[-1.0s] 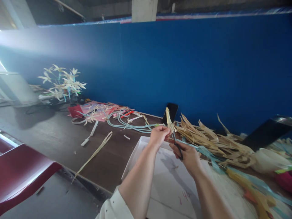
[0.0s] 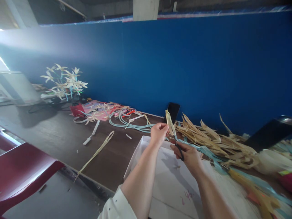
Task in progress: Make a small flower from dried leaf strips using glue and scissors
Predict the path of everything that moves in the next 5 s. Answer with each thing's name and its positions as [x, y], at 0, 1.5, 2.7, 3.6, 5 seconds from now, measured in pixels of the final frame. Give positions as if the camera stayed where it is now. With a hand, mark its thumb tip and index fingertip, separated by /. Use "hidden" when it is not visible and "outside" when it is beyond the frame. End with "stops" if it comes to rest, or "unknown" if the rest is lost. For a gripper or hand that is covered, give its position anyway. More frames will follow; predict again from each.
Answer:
black-handled scissors: [177, 144] [176, 145] [177, 143] [178, 143] [193, 138]
folded pale dried leaf strip: [170, 122] [169, 125] [169, 124] [170, 125] [179, 133]
left hand: [169, 126]/[169, 127] [168, 124]/[167, 126] [170, 126]/[169, 127] [172, 127]/[171, 129] [179, 132]/[177, 134]
right hand: [172, 146]/[171, 141] [172, 146]/[170, 142] [172, 145]/[171, 141] [173, 146]/[171, 144] [183, 141]/[185, 136]

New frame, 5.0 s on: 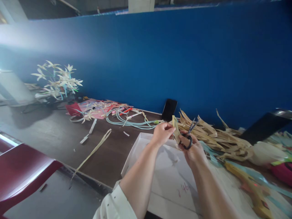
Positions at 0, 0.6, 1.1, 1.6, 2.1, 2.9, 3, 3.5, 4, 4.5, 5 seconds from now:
black-handled scissors: [189, 133] [188, 133] [187, 133] [183, 135] [179, 138] [183, 136] [183, 136] [184, 137] [190, 134] stops
folded pale dried leaf strip: [176, 128] [176, 128] [177, 126] [172, 129] [163, 123] [175, 127] [175, 126] [177, 126] [175, 126] [173, 126] [168, 122]
left hand: [176, 128]/[174, 130] [174, 129]/[173, 130] [177, 129]/[176, 130] [173, 128]/[170, 131] [162, 120]/[162, 127] [176, 127]/[175, 130] [178, 131]/[176, 132] [178, 132]/[177, 133] [177, 129]/[176, 134] [177, 128]/[175, 133] [171, 126]/[171, 128]
right hand: [180, 136]/[181, 131] [179, 137]/[181, 132] [178, 137]/[180, 132] [173, 139]/[176, 134] [173, 140]/[173, 136] [174, 139]/[177, 133] [176, 138]/[179, 132] [179, 136]/[183, 132] [180, 135]/[183, 132] stops

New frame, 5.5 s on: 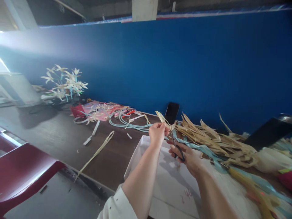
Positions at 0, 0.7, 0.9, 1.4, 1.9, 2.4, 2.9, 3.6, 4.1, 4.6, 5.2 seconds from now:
black-handled scissors: [175, 145] [177, 142] [180, 141] [177, 145] stops
folded pale dried leaf strip: [163, 120] [168, 120] [168, 121] [165, 120] [167, 120] [169, 121] [168, 120] [167, 119] [167, 119] [168, 119] [170, 121]
left hand: [165, 123]/[166, 125] [168, 124]/[169, 127] [167, 125]/[167, 127] [162, 123]/[164, 125] [165, 123]/[166, 125] [168, 124]/[168, 127] [168, 124]/[168, 126] [167, 124]/[168, 126] [168, 124]/[168, 127] [167, 124]/[168, 126] [169, 126]/[172, 129]

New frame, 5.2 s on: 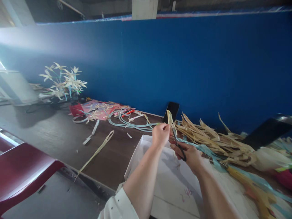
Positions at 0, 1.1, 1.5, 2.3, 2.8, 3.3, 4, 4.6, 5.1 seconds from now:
black-handled scissors: [177, 143] [178, 143] [178, 143] [179, 143] [179, 143] [179, 143] [179, 143] [182, 143] [183, 143]
folded pale dried leaf strip: [171, 120] [173, 123] [173, 123] [173, 123] [173, 124] [174, 123] [174, 123] [179, 125] [179, 125]
left hand: [169, 125]/[172, 129] [171, 128]/[173, 131] [171, 129]/[173, 132] [173, 131]/[173, 131] [172, 133]/[172, 131] [171, 129]/[172, 131] [171, 129]/[171, 131] [173, 132]/[174, 133] [175, 132]/[174, 133]
right hand: [173, 144]/[170, 142] [173, 144]/[171, 141] [174, 144]/[172, 141] [175, 145]/[173, 144] [175, 146]/[173, 143] [175, 146]/[173, 142] [174, 145]/[172, 142] [176, 143]/[174, 143] [177, 144]/[176, 147]

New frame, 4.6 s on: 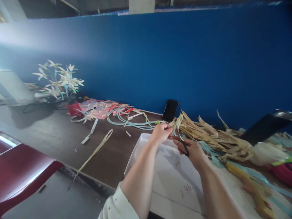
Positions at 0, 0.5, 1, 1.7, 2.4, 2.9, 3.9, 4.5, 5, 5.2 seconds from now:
folded pale dried leaf strip: [178, 122] [178, 122] [179, 123] [179, 122] [179, 122] [179, 122] [178, 118] [177, 118] [175, 117] [175, 116]
right hand: [175, 141]/[173, 140] [176, 141]/[175, 145] [176, 141]/[182, 151] [176, 140]/[176, 146] [177, 140]/[178, 148] [178, 140]/[175, 141] [174, 143]/[170, 140] stops

